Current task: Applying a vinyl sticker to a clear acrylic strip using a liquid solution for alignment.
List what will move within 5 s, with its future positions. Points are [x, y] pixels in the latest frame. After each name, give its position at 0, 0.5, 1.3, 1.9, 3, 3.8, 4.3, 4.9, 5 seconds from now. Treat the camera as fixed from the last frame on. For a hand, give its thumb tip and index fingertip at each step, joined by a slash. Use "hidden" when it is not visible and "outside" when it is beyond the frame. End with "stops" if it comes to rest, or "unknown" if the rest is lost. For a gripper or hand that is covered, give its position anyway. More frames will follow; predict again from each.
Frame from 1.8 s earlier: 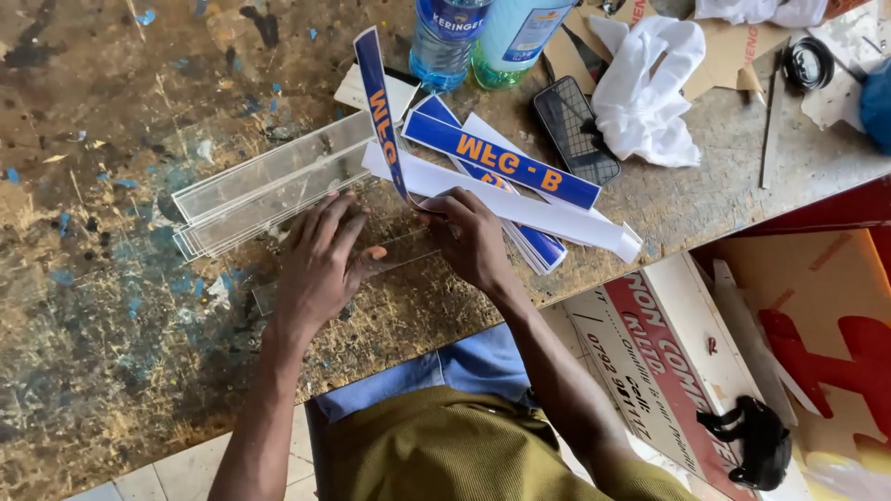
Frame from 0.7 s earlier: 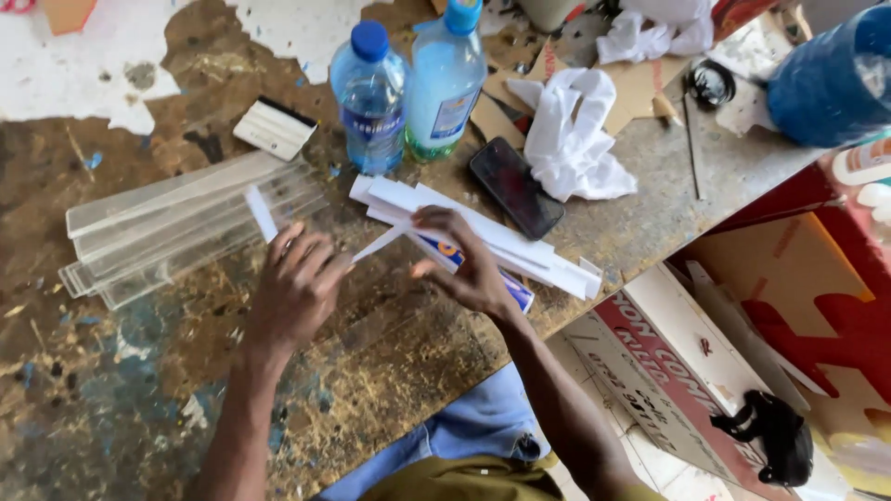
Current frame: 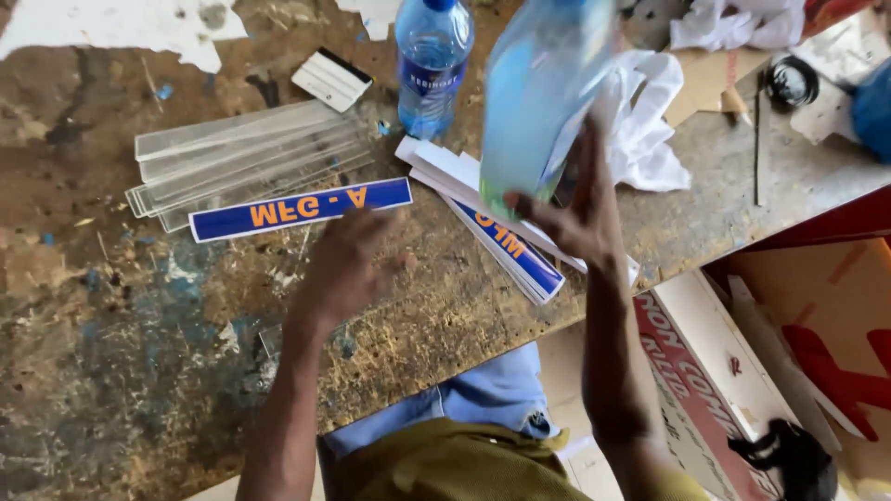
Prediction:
plastic bottle of green liquid: [540, 104] [399, 238] [546, 203] [523, 212] [404, 177] [370, 193] [351, 201] [340, 200] [331, 205]
clear acrylic strip: hidden [364, 343] [368, 291] [370, 263] [343, 267] stops
left hand: [413, 259]/[406, 216] [402, 288]/[343, 222] [366, 314]/[363, 286] [366, 268]/[362, 241] [248, 326]/[239, 300] [303, 320]/[264, 282] [299, 323]/[260, 285] [299, 318]/[251, 282] [298, 318]/[251, 283]
right hand: [497, 190]/[571, 77] [449, 298]/[440, 222] [594, 227]/[537, 183] [539, 238]/[531, 202] [331, 253]/[387, 172] [280, 278]/[338, 196] [261, 292]/[315, 206] [252, 293]/[309, 206] [241, 300]/[292, 212]

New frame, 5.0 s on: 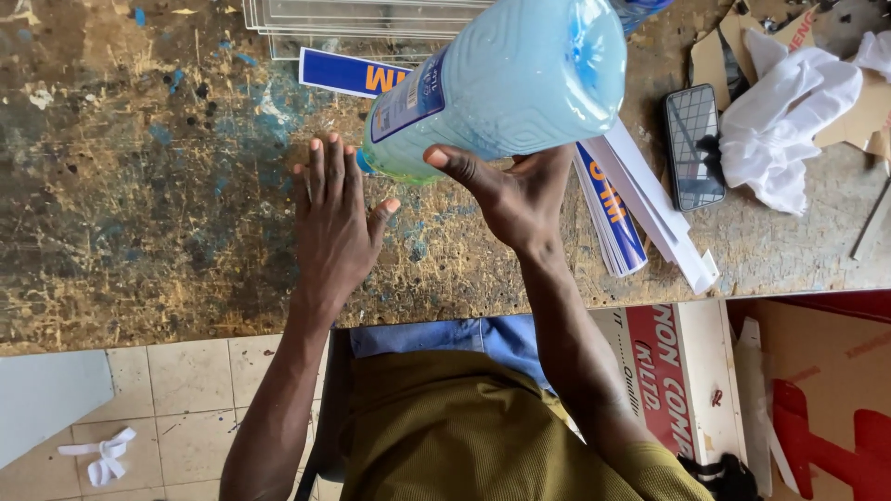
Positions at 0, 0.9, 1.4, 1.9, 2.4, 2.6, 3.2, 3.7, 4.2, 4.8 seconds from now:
plastic bottle of green liquid: [496, 90] [573, 92] [637, 105] [708, 114] [729, 120] [736, 120] [681, 110] [663, 84] [712, 37] [697, 43]
stack of white-backed stickers: [638, 202] [638, 202] [638, 202] [638, 202] [638, 202] [638, 202] [638, 202] [638, 202] [638, 202] [728, 143]
left hand: [397, 203]/[353, 150] [499, 233]/[471, 179] [448, 215]/[410, 160] [521, 231]/[512, 173] [474, 221]/[447, 160] [519, 227]/[505, 169] [526, 233]/[506, 174] [509, 232]/[495, 168] [503, 236]/[491, 173] [514, 236]/[502, 173]
right hand: [424, 150]/[502, 72] [490, 144]/[578, 75] [562, 147]/[649, 85] [627, 154]/[720, 97] [650, 155]/[745, 102] [654, 157]/[756, 105] [677, 128]/[686, 103] [703, 104]/[599, 83] [730, 59]/[663, 18] [594, 192]/[652, 125]

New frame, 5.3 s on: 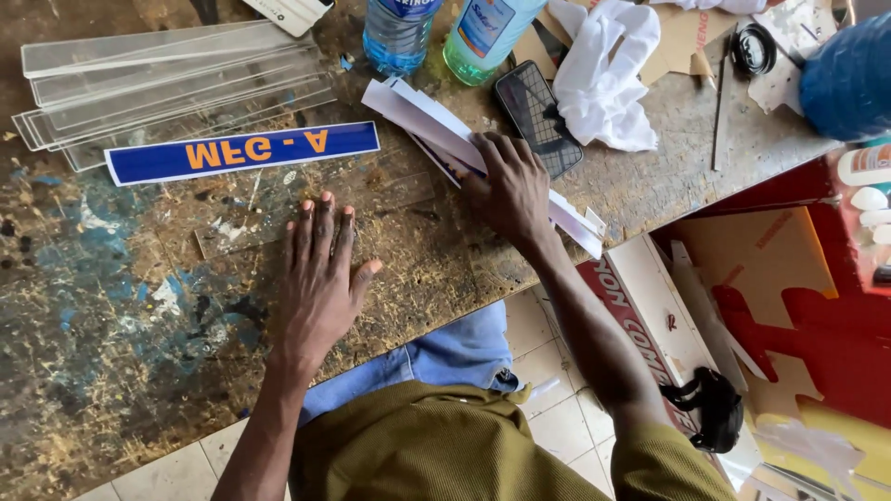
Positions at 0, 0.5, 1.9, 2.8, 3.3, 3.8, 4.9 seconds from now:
plastic bottle of green liquid: [487, 31] [487, 31] [487, 31] [487, 31] [487, 31] [487, 31] [535, 134]
stack of white-backed stickers: [473, 160] [476, 167] [602, 96] [595, 115] stops
clear acrylic strip: [309, 223] [309, 223] [309, 223] [333, 212] stops
left hand: [381, 263]/[350, 211] [380, 263]/[350, 210] [382, 263]/[352, 205] [456, 257]/[439, 196] [457, 239]/[434, 182] [451, 239]/[427, 190] [392, 253]/[358, 198]
right hand: [468, 175]/[472, 136] [455, 202]/[479, 138] [568, 106]/[571, 71] [451, 189]/[448, 156] [464, 211]/[460, 169] [465, 215]/[472, 162] [552, 163]/[499, 98]

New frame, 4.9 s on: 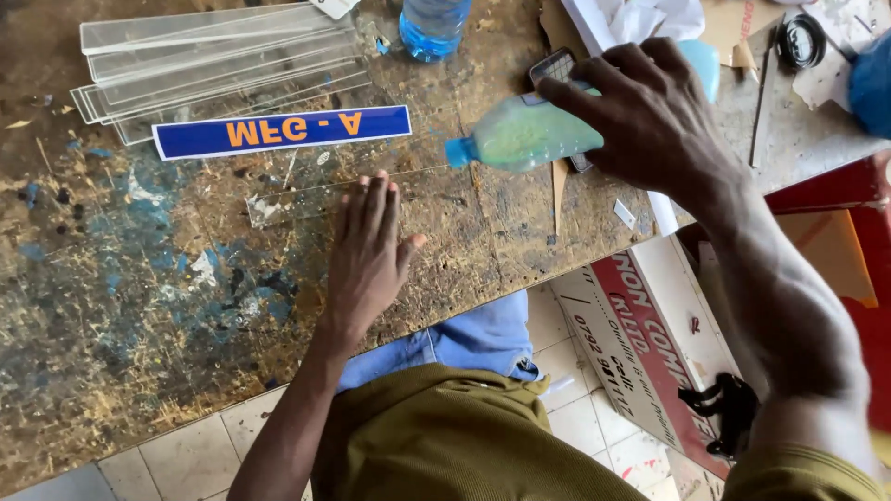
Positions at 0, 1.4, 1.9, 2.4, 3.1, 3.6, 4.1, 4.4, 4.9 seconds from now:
plastic bottle of green liquid: [571, 122] [625, 101] [540, 94] [411, 101] [338, 98] [393, 101] [531, 94] [552, 52] [546, 55]
left hand: [422, 237]/[392, 182] [473, 226]/[445, 167] [394, 247]/[355, 190] [310, 252]/[256, 209] [300, 243]/[239, 201] [356, 249]/[311, 200] [401, 207]/[394, 212] [380, 222]/[381, 238] [313, 203]/[298, 233]
right hand: [588, 151]/[539, 83] [610, 78]/[567, 81] [514, 92]/[470, 98] [388, 96]/[332, 115] [331, 92]/[256, 102] [396, 88]/[324, 104] [515, 155]/[559, 66] [509, 89]/[576, 37] [490, 174]/[506, 152]

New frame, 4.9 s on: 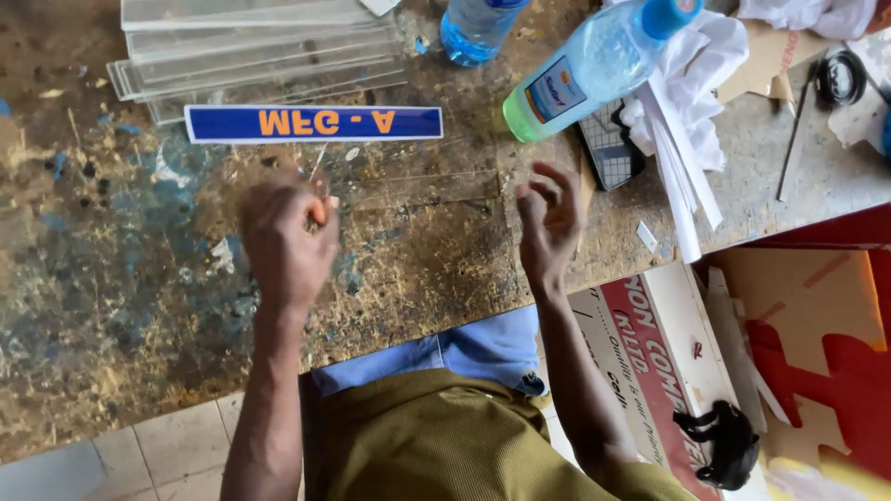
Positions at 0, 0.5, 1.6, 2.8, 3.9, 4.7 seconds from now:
blue MFG - A vinyl sticker: [315, 122] [324, 117] [381, 207] [411, 255] [404, 261] [404, 264]
left hand: [336, 195]/[319, 225] [120, 207]/outside [250, 173]/[258, 129] [453, 184]/[455, 205] [469, 207]/[469, 227] [471, 208]/[466, 231]
right hand: [518, 183]/[536, 162] [308, 159]/[285, 109] [337, 209]/[326, 172] [472, 182]/[457, 181] [483, 212]/[471, 216] [473, 221]/[465, 225]

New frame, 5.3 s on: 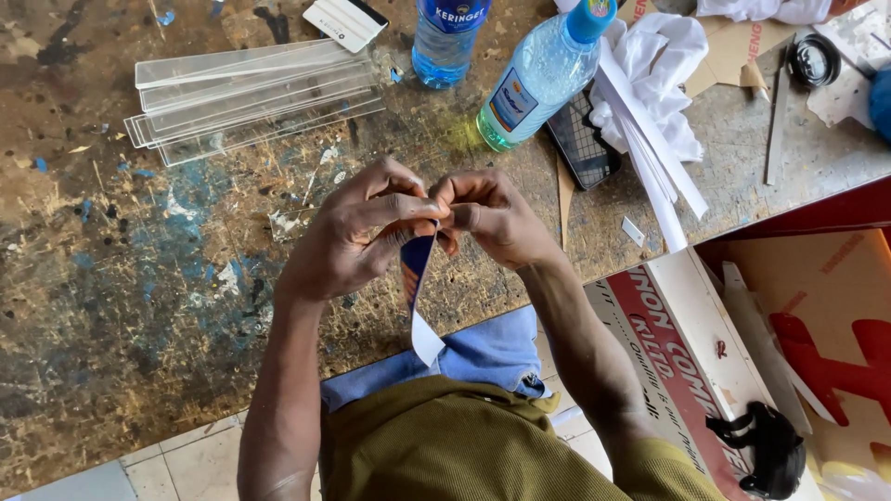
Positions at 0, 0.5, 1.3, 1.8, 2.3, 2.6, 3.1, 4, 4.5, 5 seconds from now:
blue MFG - A vinyl sticker: [414, 278] [410, 277] [332, 187] [245, 191] [92, 232] [52, 236] [1, 227] [92, 197] [180, 195] [217, 171]
white sticker backing strip: hidden hidden [434, 165] [438, 149] [381, 143] [365, 132] [376, 90] [430, 128] [548, 141] [667, 114]
left hand: [423, 228]/[439, 219] [416, 229]/[429, 227] [220, 213]/[211, 217] [21, 235]/[16, 240] outside outside outside outside [15, 221]/[1, 229] outside
right hand: [435, 213]/[436, 223] [432, 218]/[426, 224] [488, 174]/[481, 178] [524, 163]/[517, 159] [496, 138]/[487, 141] [500, 116]/[486, 119] [542, 55]/[532, 66] [551, 130]/[536, 141] [723, 161]/[709, 171] [782, 163]/[780, 160]

